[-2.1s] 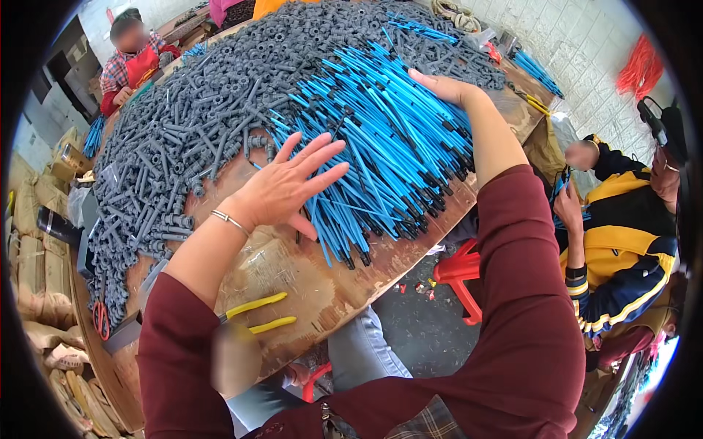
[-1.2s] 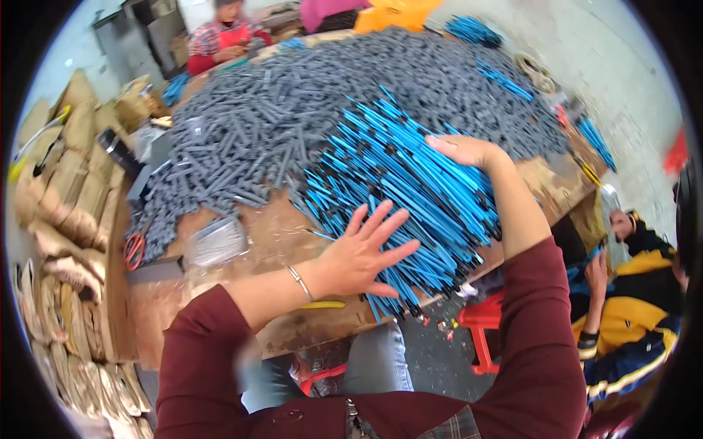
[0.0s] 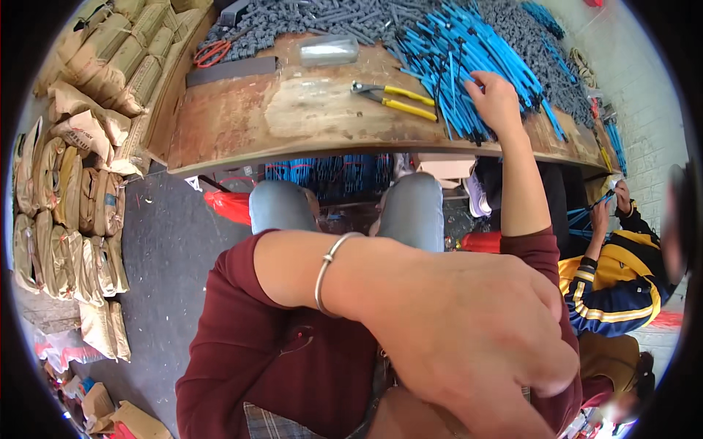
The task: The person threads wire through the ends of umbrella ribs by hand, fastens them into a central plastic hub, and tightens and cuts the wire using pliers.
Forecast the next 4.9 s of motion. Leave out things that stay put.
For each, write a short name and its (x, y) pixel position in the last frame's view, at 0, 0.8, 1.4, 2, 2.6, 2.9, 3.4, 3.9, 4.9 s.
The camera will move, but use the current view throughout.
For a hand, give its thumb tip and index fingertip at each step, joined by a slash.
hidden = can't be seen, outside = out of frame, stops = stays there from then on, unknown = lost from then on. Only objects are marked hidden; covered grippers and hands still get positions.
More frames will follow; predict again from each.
small bunch of blue umbrella ribs: hidden hidden hidden hidden hidden hidden hidden (390, 57) (299, 135)
left hand: (516, 397)/(534, 392) (333, 108)/(328, 91) (449, 87)/(447, 61) (429, 79)/(428, 77) (457, 52)/(453, 46) (448, 63)/(450, 61) (446, 101)/(446, 98) (409, 47)/(413, 56) (293, 125)/(298, 117)
right hand: (469, 85)/(474, 76) (454, 12)/(461, 13) (433, 19)/(441, 24) (495, 32)/(491, 19) (466, 23)/(471, 11) (460, 27)/(467, 21) outside (464, 14)/(452, 21) (398, 63)/(403, 66)

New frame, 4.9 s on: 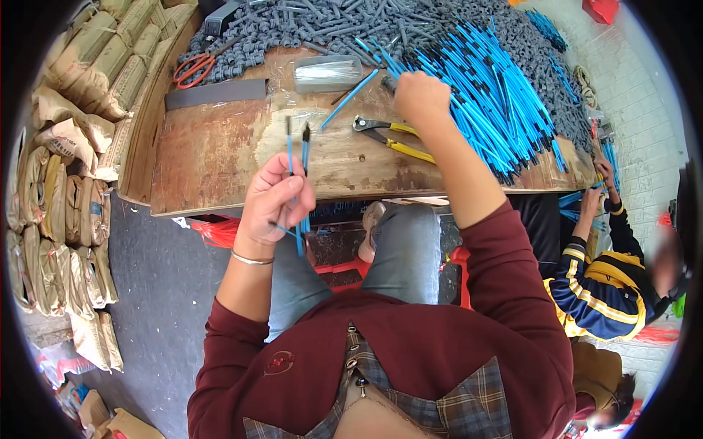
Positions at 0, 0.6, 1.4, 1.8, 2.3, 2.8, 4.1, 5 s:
small bunch of blue umbrella ribs: (299, 192) (312, 173) (322, 187) (306, 233) (317, 183) (325, 182) (320, 176) (327, 211)
left hand: (291, 179)/(297, 169) (289, 141)/(304, 125) (305, 206)/(316, 186) (306, 246)/(313, 230) (304, 180)/(320, 169) (320, 159)/(337, 145) (281, 142)/(308, 132) (331, 223)/(339, 214)
right hand: (407, 89)/(412, 91) (371, 203)/(360, 212) (506, 120)/(504, 115) (469, 91)/(470, 86) (456, 77)/(455, 67) (451, 58)/(457, 49) (359, 175)/(363, 158) (426, 65)/(434, 59)

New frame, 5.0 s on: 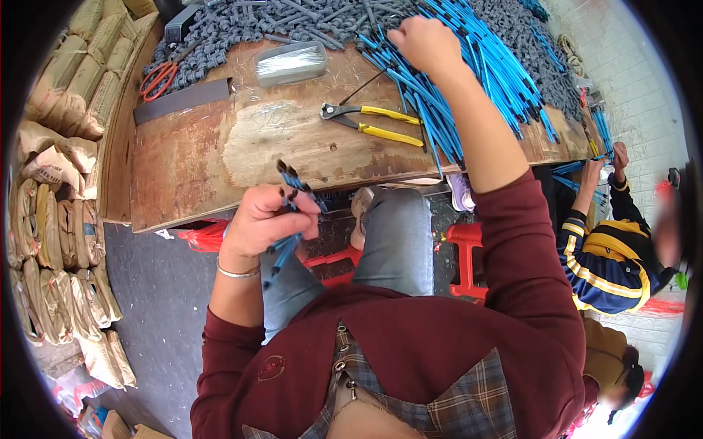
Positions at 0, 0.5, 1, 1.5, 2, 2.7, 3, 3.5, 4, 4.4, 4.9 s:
small bunch of blue umbrella ribs: (294, 209) (285, 186) (272, 185) (290, 185) (302, 238) (277, 183) (276, 187) (303, 203) (271, 202) (292, 199) (294, 197)
left hand: (300, 221)/(307, 211) (274, 187)/(286, 178) (257, 159)/(264, 143) (272, 152)/(285, 134) (311, 249)/(312, 222) (269, 171)/(276, 156) (252, 171)/(269, 153) (302, 207)/(301, 184) (289, 191)/(291, 175) (295, 168)/(304, 166) (289, 183)/(298, 167)
right hand: (392, 41)/(401, 34) (405, 66)/(405, 62) (352, 100)/(346, 102) (342, 176)/(333, 166) (379, 241)/(378, 233) (425, 78)/(425, 70) (425, 97)/(404, 86) (412, 100)/(413, 94) (417, 72)/(424, 66) (396, 148)/(381, 137) (329, 194)/(323, 184)

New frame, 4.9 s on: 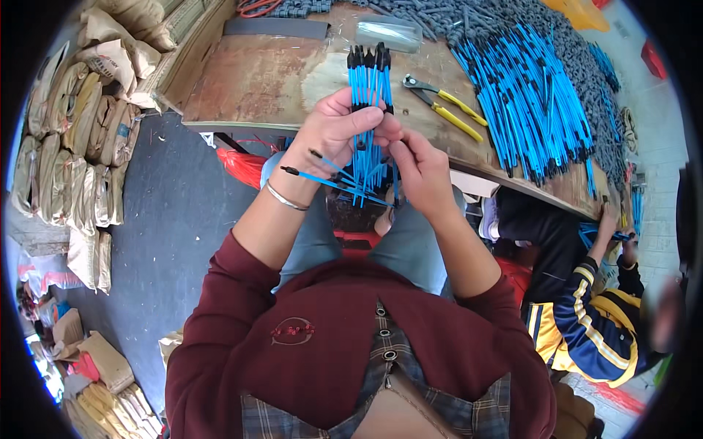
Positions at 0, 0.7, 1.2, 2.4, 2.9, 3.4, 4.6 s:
small bunch of blue umbrella ribs: (370, 126) (373, 157) (358, 115) (357, 137) (343, 130) (356, 128) (367, 127)
left hand: (373, 111)/(384, 103) (387, 145)/(392, 137) (365, 104)/(371, 95) (359, 133)/(367, 125) (353, 115)/(360, 111) (362, 111)/(372, 107) (373, 114)/(378, 97)
right hand: (395, 145)/(391, 135) (342, 298)/(326, 266) (467, 119)/(443, 89) (476, 95)/(478, 99) (475, 82)/(476, 82) (516, 63)/(515, 59) (400, 147)/(396, 137)

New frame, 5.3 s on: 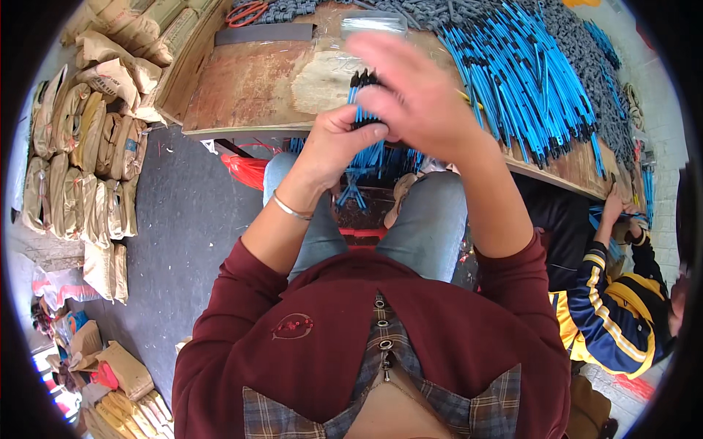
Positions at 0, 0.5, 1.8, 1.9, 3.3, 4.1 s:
small bunch of blue umbrella ribs: (366, 134) (352, 131) (353, 147) (350, 146) (348, 140) hidden
yellow-handled pliers: (467, 101) (434, 89) (443, 83) stops
left hand: (380, 128)/(387, 114) (357, 110)/(366, 107) (363, 133)/(374, 128) (361, 132)/(373, 127) (358, 132)/(365, 119) unknown
right hand: (374, 85)/(361, 52) (423, 88)/(427, 68) (353, 112)/(349, 90) (353, 112)/(349, 89) (408, 86)/(401, 77) unknown

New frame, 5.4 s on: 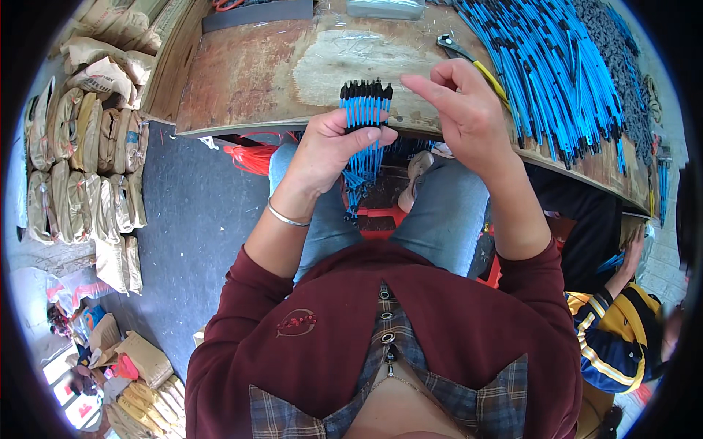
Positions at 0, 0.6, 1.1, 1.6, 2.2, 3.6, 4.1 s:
small bunch of blue umbrella ribs: (365, 138) (366, 139) (372, 141) (374, 142) (377, 143) (380, 149) (384, 129)
thin metal wire: (384, 83) (385, 86) (382, 87) (381, 90) (380, 96) (374, 134) (376, 113)
right hand: (440, 98)/(410, 78) (441, 101)/(411, 79) (426, 98)/(408, 83) (430, 98)/(406, 82) (413, 104)/(399, 54) (480, 50)/(476, 56) (402, 230)/(402, 235)

